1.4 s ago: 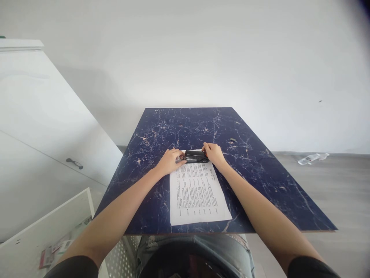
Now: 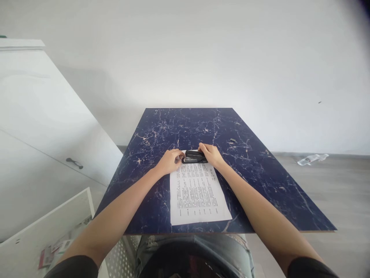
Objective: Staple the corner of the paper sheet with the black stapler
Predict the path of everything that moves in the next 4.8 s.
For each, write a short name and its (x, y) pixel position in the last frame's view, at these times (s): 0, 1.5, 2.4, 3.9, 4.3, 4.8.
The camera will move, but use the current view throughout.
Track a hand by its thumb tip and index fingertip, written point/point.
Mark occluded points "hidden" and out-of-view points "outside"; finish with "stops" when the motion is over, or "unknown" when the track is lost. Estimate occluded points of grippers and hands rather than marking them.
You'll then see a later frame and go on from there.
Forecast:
black stapler: (195, 157) (243, 156) (252, 156) stops
printed paper sheet: (197, 189) (245, 184) (254, 182) stops
right hand: (201, 144)/(200, 153) (245, 164)/(244, 156) (253, 162)/(254, 153) (197, 160)/(202, 166) (189, 164)/(192, 168) (213, 165)/(213, 167)

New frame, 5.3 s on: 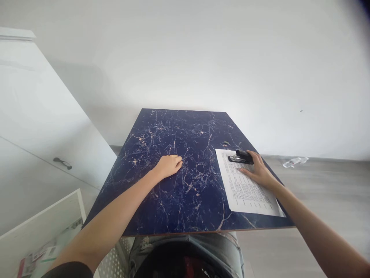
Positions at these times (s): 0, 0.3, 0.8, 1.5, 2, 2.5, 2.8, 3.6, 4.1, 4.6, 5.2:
black stapler: (242, 158) (218, 156) (163, 154) (166, 155) (166, 155) (166, 154) (166, 155) (202, 155) (195, 159) stops
printed paper sheet: (247, 183) (220, 180) (159, 183) (161, 183) (161, 183) (161, 183) (161, 183) (199, 181) stops
strip of metal staples: (226, 143) (226, 143) (226, 143) (208, 141) (155, 139) (158, 141) stops
left hand: (181, 162)/(177, 166) (153, 140)/(149, 145) (126, 133)/(123, 139) (130, 135)/(128, 140) (132, 134)/(130, 140) (141, 137)/(138, 142) (142, 137)/(140, 143) (150, 136)/(150, 142) (176, 150)/(178, 153) stops
right hand: (241, 168)/(247, 151) (216, 167)/(225, 149) (161, 167)/(169, 144) (210, 140)/(208, 138) (156, 142)/(153, 138) (167, 157)/(166, 147) (170, 161)/(169, 152) (205, 161)/(204, 152) (197, 163)/(195, 154) (208, 155)/(201, 153) (208, 156)/(201, 152)

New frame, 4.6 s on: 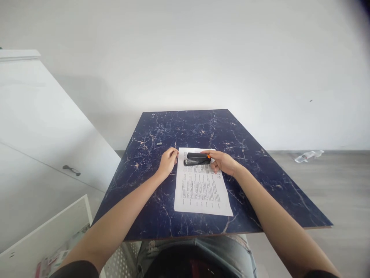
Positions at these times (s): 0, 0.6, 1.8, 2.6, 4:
strip of metal staples: hidden hidden hidden (185, 157) (224, 141)
left hand: (178, 152)/(179, 155) (176, 152)/(178, 155) (170, 150)/(171, 151) (186, 158)/(191, 151) (177, 154)/(176, 153)
right hand: (210, 155)/(203, 153) (209, 156)/(202, 152) (205, 158)/(202, 152) (203, 161)/(201, 152) (224, 141)/(229, 139)

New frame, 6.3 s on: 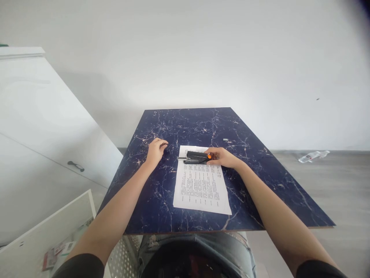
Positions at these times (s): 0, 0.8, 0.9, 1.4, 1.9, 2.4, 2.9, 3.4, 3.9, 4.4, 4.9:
black stapler: (198, 158) (198, 157) (198, 158) (198, 157) (198, 157) (198, 157) (197, 157) (198, 158) (198, 158) (218, 159) (245, 162)
printed paper sheet: (200, 180) (200, 180) (200, 180) (200, 180) (200, 180) (200, 180) (200, 180) (200, 180) (201, 180) (227, 181) (255, 184)
strip of metal staples: (162, 142) (182, 157) (182, 157) (182, 157) (182, 158) hidden hidden hidden hidden hidden hidden
left hand: (166, 145)/(169, 144) (185, 159)/(185, 158) (185, 159)/(185, 158) (185, 160)/(185, 158) (178, 158)/(184, 153) (182, 157)/(185, 154) (184, 158)/(188, 153) (186, 158)/(185, 155) (182, 158)/(185, 155) (179, 156)/(183, 153) (179, 156)/(183, 154)
right hand: (208, 164)/(204, 156) (208, 163)/(203, 156) (208, 164)/(203, 156) (208, 164)/(203, 156) (208, 163)/(203, 156) (208, 164)/(203, 156) (207, 165)/(202, 153) (207, 164)/(203, 157) (201, 164)/(198, 156) (223, 164)/(222, 160) (249, 166)/(247, 162)

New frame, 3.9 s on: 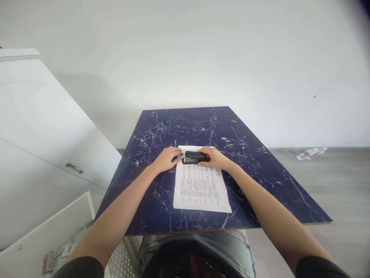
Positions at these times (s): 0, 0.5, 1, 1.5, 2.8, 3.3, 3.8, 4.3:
black stapler: (196, 158) (216, 158) (243, 160) (244, 161) (245, 160) (245, 160) (242, 161) (195, 165)
printed paper sheet: (200, 179) (226, 180) (254, 182) (256, 182) (256, 182) (256, 182) (255, 183) (205, 188)
right hand: (199, 164)/(196, 155) (221, 163)/(221, 159) (247, 165)/(245, 160) (247, 161)/(244, 149) (179, 151)/(180, 155) (179, 151)/(180, 155) (235, 159)/(233, 148) (196, 168)/(199, 166)

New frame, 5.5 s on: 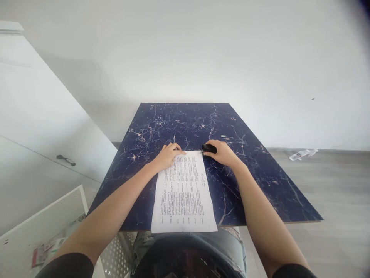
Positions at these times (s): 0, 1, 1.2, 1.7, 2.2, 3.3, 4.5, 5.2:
black stapler: (210, 150) (206, 147) (206, 148) (211, 148) (212, 149) (186, 163) (188, 163) (243, 158)
printed paper sheet: (183, 190) (189, 191) (189, 191) (189, 191) (189, 191) (190, 188) (194, 188) (248, 180)
left hand: (173, 155)/(186, 155) (184, 157)/(190, 154) (184, 157)/(190, 154) (184, 157)/(190, 154) (184, 157)/(190, 155) (168, 144)/(174, 145) (162, 144)/(168, 147) (163, 144)/(168, 147)
right hand: (206, 152)/(205, 148) (204, 139)/(203, 145) (203, 140)/(203, 145) (200, 144)/(200, 146) (211, 154)/(209, 151) (195, 145)/(191, 152) (191, 168)/(185, 161) (244, 147)/(240, 143)

